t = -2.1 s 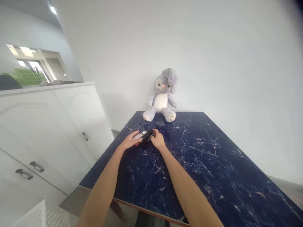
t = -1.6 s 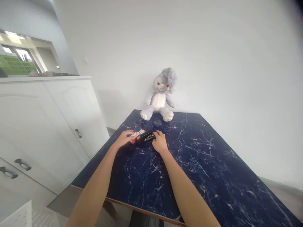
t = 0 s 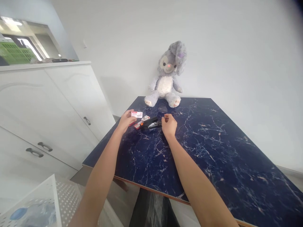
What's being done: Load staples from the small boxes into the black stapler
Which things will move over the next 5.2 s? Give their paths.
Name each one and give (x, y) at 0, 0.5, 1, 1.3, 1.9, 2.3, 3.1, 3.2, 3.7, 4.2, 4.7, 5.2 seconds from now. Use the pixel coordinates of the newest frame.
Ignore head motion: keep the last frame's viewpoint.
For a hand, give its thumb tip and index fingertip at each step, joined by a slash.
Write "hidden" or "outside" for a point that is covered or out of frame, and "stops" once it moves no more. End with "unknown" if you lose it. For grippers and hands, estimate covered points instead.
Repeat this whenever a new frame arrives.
red and white staple box: (137, 115) (134, 117) (142, 116) (146, 118) (150, 119) (151, 120) (148, 120) (148, 119) (145, 117) (150, 120) stops
left hand: (136, 118)/(135, 111) (132, 116)/(132, 114) (138, 119)/(138, 116) (142, 120)/(142, 117) (147, 120)/(148, 116) (148, 120)/(148, 117) (144, 119)/(145, 117) (144, 118)/(144, 116) (141, 116)/(141, 114) (146, 118)/(148, 116) stops
right hand: (164, 118)/(164, 115) (162, 119)/(160, 119) (161, 118)/(160, 117) (163, 116)/(161, 116) (158, 117)/(156, 118) (155, 119)/(154, 118) (154, 118)/(153, 121) (156, 118)/(155, 120) (164, 116)/(166, 114) (162, 117)/(161, 110) (162, 116)/(165, 110) (158, 116)/(158, 116)

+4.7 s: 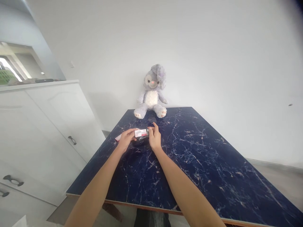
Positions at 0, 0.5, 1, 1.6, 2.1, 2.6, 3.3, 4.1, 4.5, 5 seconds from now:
black stapler: (141, 141) (141, 141) (141, 141) (141, 141) (141, 141) (141, 141) (141, 141) (135, 137) (136, 135) (126, 134)
red and white staple box: (141, 133) (140, 133) (141, 132) (142, 130) (137, 130) (122, 128) hidden hidden hidden hidden
left hand: (136, 132)/(137, 130) (136, 132)/(137, 130) (137, 131)/(137, 130) (137, 133)/(138, 128) (132, 129)/(135, 125) (122, 127)/(122, 128) (131, 135)/(133, 129) (127, 133)/(127, 128) (126, 135)/(126, 131) (130, 138)/(132, 134)
right hand: (151, 128)/(153, 122) (147, 129)/(147, 128) (148, 128)/(146, 133) (148, 130)/(146, 130) (148, 129)/(145, 129) (153, 131)/(151, 129) (155, 134)/(159, 127) (151, 135)/(152, 127) (145, 137)/(147, 128) (141, 143)/(139, 129)

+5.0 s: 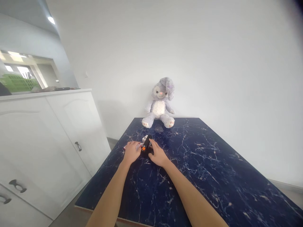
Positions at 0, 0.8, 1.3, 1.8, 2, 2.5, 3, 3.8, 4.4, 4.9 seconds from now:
red and white staple box: hidden hidden hidden hidden (137, 149) (153, 149) (148, 152) (176, 192) stops
left hand: (140, 147)/(142, 144) (138, 151)/(140, 147) (131, 151)/(131, 145) (130, 148)/(129, 148) (138, 152)/(137, 147) (148, 153)/(152, 147) (145, 157)/(151, 151) (166, 166)/(170, 162) (166, 166)/(172, 164) (168, 171)/(172, 168)
right hand: (152, 154)/(149, 139) (148, 159)/(148, 142) (149, 158)/(148, 143) (150, 159)/(148, 145) (151, 160)/(148, 146) (156, 151)/(155, 142) (153, 158)/(149, 151) (187, 165)/(182, 162) (186, 168)/(180, 167) (175, 166)/(171, 166)

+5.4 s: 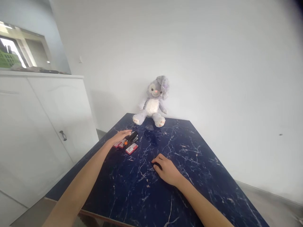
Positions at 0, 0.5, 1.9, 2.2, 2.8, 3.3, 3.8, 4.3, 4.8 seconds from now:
black stapler: (131, 139) (155, 166) (157, 152) stops
red and white staple box: (122, 144) (142, 169) hidden (141, 152) (153, 152) (157, 153) (157, 155) (156, 153) (150, 147)
red and white staple box: (117, 144) (136, 166) hidden hidden (138, 148) stops
left hand: (131, 132)/(132, 131) (152, 171)/(161, 156) (145, 153)/(151, 153) (143, 159)/(147, 142) (149, 158)/(156, 149) (149, 150)/(152, 146) (151, 154)/(153, 151) (150, 151)/(152, 148) (144, 143)/(146, 141)
right hand: (156, 164)/(151, 162) (162, 167)/(156, 154) (163, 159)/(166, 159) (181, 154)/(177, 152) (163, 160)/(160, 147) (161, 158)/(160, 149) (160, 160)/(158, 151) (162, 159)/(160, 149) (163, 157)/(161, 150)

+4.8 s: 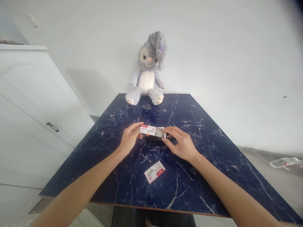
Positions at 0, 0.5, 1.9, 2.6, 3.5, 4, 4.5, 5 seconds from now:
black stapler: (155, 139) (155, 139) (155, 139) (155, 139) (161, 135) (158, 135) stops
red and white staple box: (149, 130) (151, 135) (158, 137) (153, 148) (155, 153) stops
left hand: (142, 127)/(144, 123) (143, 131)/(141, 122) (152, 140)/(151, 136) (155, 152)/(158, 140) (149, 139)/(150, 132) (147, 138)/(150, 131) stops
right hand: (166, 139)/(162, 131) (161, 143)/(160, 140) (169, 133)/(164, 135) (175, 129)/(178, 133) (177, 129)/(175, 129) (177, 127)/(177, 126) (172, 136)/(172, 135) (172, 137)/(170, 137)

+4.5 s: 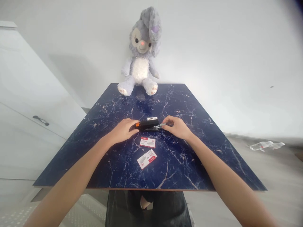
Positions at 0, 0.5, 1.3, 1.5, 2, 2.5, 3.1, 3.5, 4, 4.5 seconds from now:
black stapler: (148, 125) (147, 125) (148, 124) (148, 124) (150, 126) (152, 125) (157, 127) (157, 125) (156, 127) (156, 127)
red and white staple box: (147, 159) (147, 159) (147, 159) (147, 159) (147, 159) (147, 159) (147, 159) (147, 159) (147, 159) (146, 145)
red and white staple box: (148, 143) (148, 143) (148, 143) (148, 143) (148, 143) (148, 143) (146, 143) (148, 138) (150, 135) (150, 135)
left hand: (139, 130)/(141, 124) (139, 130)/(140, 122) (139, 130)/(141, 123) (140, 130)/(142, 124) (142, 132)/(144, 127) (144, 133)/(144, 121) (150, 146)/(152, 141) (147, 142)/(151, 132) (147, 149)/(150, 139) (141, 148)/(150, 142)
right hand: (163, 126)/(164, 124) (164, 127)/(162, 126) (166, 125)/(166, 126) (164, 126)/(165, 128) (162, 127)/(167, 130) (164, 122)/(162, 121) (163, 120)/(160, 115) (157, 135)/(158, 113) (160, 140)/(158, 114) (159, 140)/(157, 115)

